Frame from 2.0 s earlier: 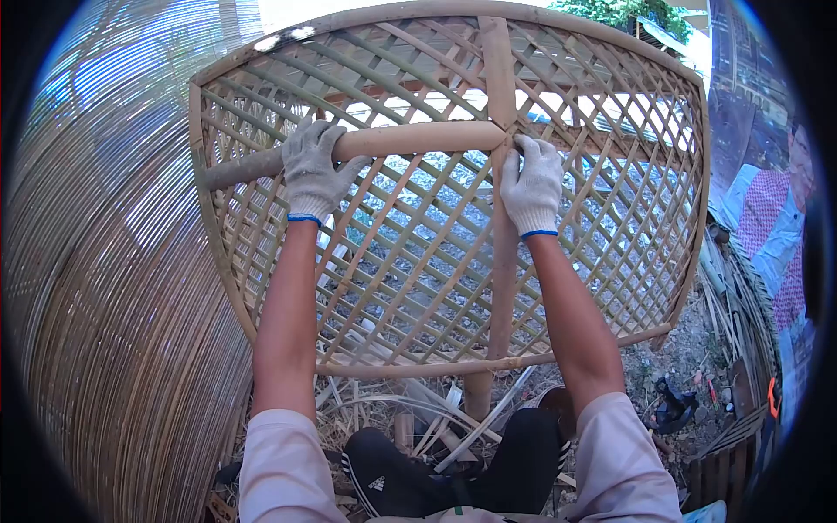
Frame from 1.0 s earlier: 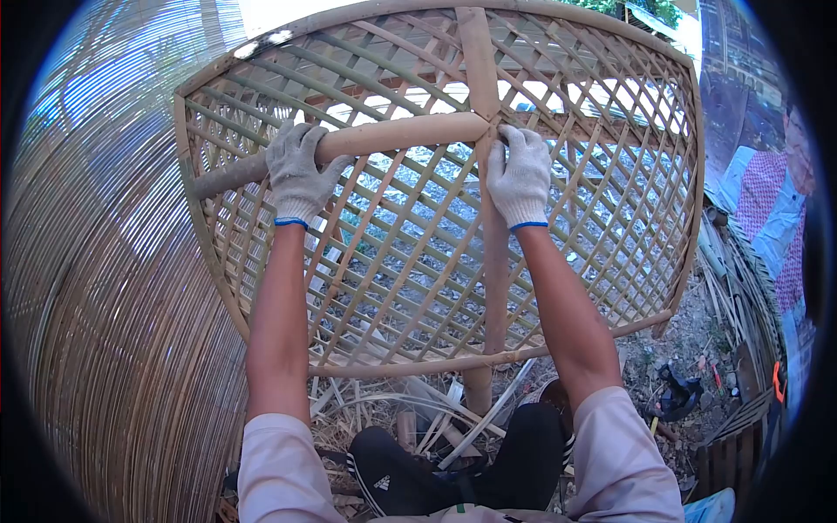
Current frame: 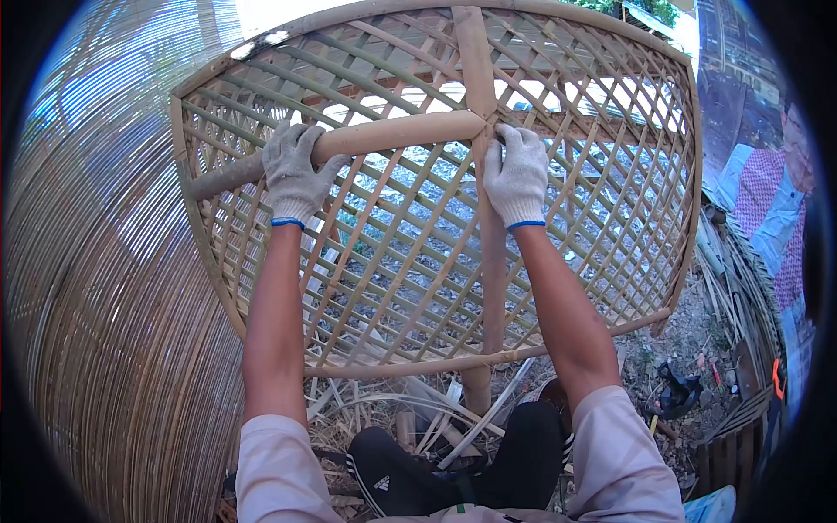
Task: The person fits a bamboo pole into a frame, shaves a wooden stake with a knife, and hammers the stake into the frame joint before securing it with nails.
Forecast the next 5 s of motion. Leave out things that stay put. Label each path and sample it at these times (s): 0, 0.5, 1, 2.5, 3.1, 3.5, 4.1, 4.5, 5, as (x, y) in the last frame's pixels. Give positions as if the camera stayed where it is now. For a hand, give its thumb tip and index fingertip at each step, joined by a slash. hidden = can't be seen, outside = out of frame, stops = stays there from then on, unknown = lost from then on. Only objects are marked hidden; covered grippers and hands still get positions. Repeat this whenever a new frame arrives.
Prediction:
pointed bamboo slat: (332, 144) (333, 143) (331, 143) (340, 513) outside outside outside stops
machete with shiny blade and curved black handle: hidden hidden hidden (461, 474) (427, 481) (425, 491) outside stops
left hand: (338, 160)/(318, 129) (339, 160)/(319, 129) (341, 158)/(321, 129) (348, 520)/(332, 516) outside outside outside outside outside
right hand: (495, 144)/(500, 127) (492, 144)/(501, 126) (491, 144)/(501, 127) (466, 341)/(463, 324) (453, 480)/(447, 470) (464, 493)/(466, 482) outside outside outside/(388, 522)

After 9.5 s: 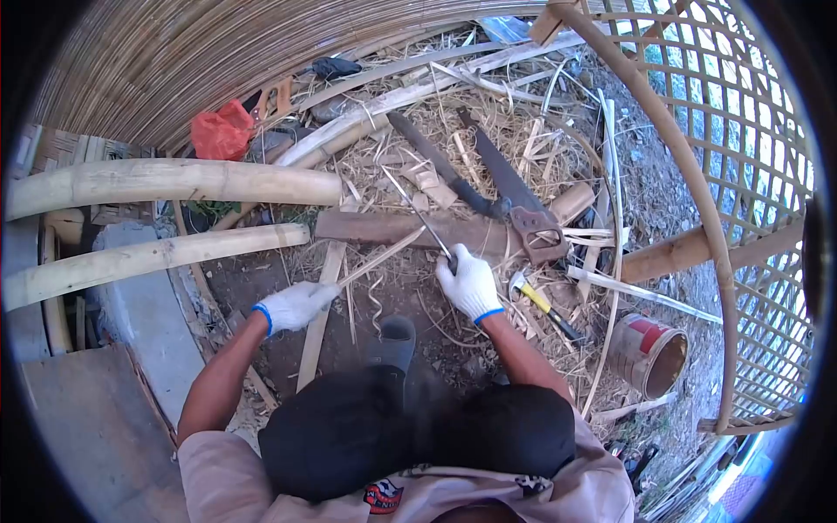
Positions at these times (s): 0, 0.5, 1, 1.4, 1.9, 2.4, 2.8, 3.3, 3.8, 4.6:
pointed bamboo slat: (333, 289) (335, 290) (333, 291) (333, 291) (330, 282) (423, 193) hidden hidden hidden hidden
machete with shiny blade and curved black handle: (424, 222) (428, 228) (432, 233) (425, 225) (478, 262) (504, 300) (504, 300) (504, 300) hidden hidden
left hand: (338, 283)/(323, 304) (339, 285)/(324, 308) (340, 287)/(320, 315) (339, 289)/(326, 304) (340, 300)/(315, 273) (422, 222)/(404, 167) unknown
right hand: (440, 260)/(450, 259) (445, 265)/(455, 261) (446, 266)/(457, 264) (438, 263)/(448, 262) (484, 302)/(501, 303) (673, 329)/(687, 319) unknown

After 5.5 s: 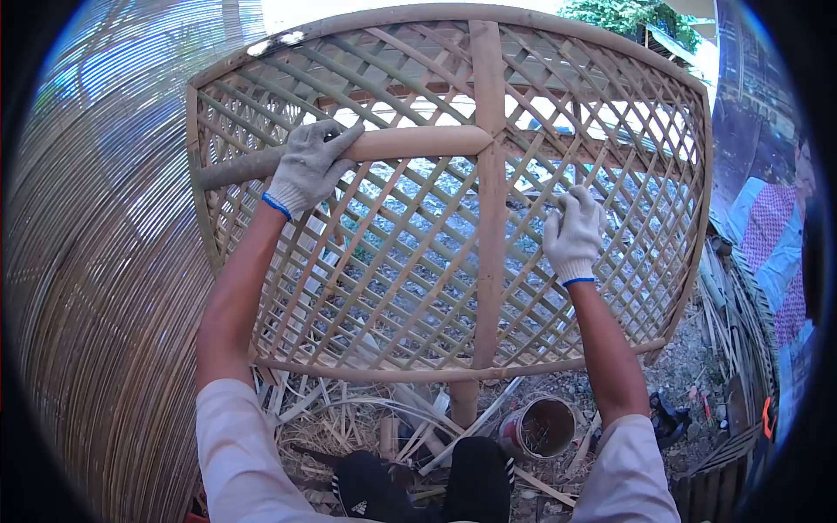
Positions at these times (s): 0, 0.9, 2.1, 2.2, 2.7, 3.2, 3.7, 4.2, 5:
left hand: (346, 163)/(359, 126) (358, 150)/(357, 125) (374, 154)/(355, 125) (374, 154)/(358, 126) (374, 153)/(361, 128) (378, 151)/(364, 126) (374, 151)/(359, 125) (380, 152)/(362, 127) (383, 159)/(360, 128)
right hand: (556, 214)/(562, 201) (555, 215)/(561, 200) (554, 212)/(563, 202) (551, 205)/(562, 195) (485, 140)/(531, 120) (483, 137)/(519, 131) (488, 140)/(513, 133) (494, 139)/(521, 132) (490, 137)/(524, 131)

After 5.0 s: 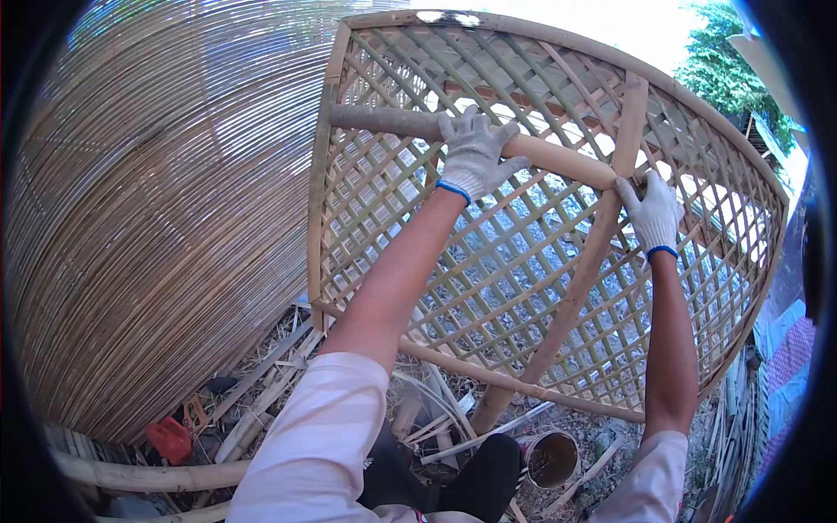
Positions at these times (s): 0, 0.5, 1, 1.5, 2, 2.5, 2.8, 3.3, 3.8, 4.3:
pointed bamboo slat: (481, 139) (481, 139) (483, 138) (488, 139) (491, 140) (490, 140) (496, 141) (504, 144) (516, 212) (340, 463)
left hand: (524, 163)/(511, 127) (523, 162)/(512, 131) (524, 165)/(512, 122) (521, 165)/(513, 132) (504, 176)/(521, 138) (510, 159)/(518, 142) (509, 157)/(520, 131) (507, 155)/(510, 121) (504, 205)/(513, 201) (352, 457)/(339, 450)
right hand: (619, 180)/(644, 186) (617, 180)/(643, 188) (619, 184)/(642, 189) (619, 184)/(643, 187) (590, 278)/(618, 255) (453, 437)/(465, 419) (458, 441)/(465, 427) (456, 447)/(449, 438) (537, 518)/(512, 514) (532, 507)/(500, 509)

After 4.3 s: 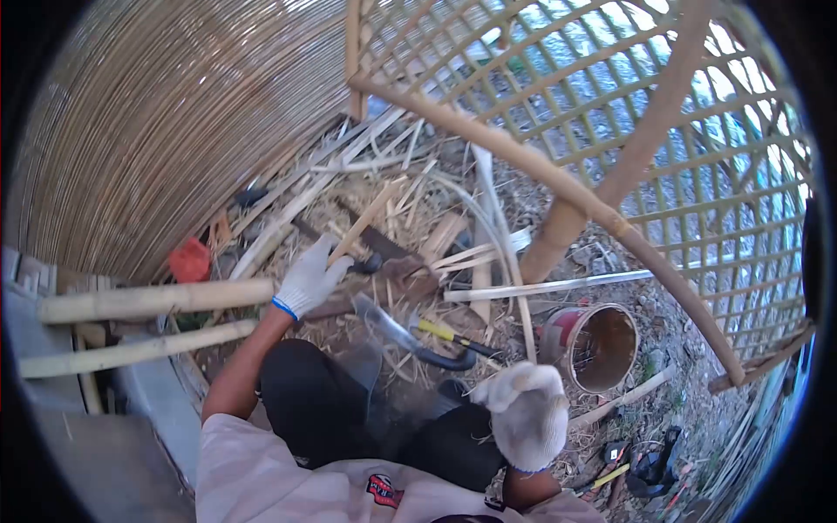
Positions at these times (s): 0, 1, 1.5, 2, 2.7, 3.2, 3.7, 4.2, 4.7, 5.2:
pointed bamboo slat: (327, 261) (313, 364) stops
left hand: (346, 259)/(335, 249) (313, 334)/(308, 348) (289, 335)/(287, 346) (293, 339)/(294, 347) (366, 362)/(371, 352) (345, 363)/(348, 360) (343, 350)/(345, 347) (327, 337)/(328, 336) (316, 329)/(316, 332) (313, 334)/(311, 335)
right hand: (570, 406)/(517, 387) (601, 345)/(597, 343) (584, 344)/(585, 340) (580, 342)/(587, 340) (368, 344)/(372, 341) (350, 358)/(352, 355) (341, 338)/(346, 335) (387, 327)/(394, 321) (436, 337)/(438, 321) (434, 346)/(442, 333)

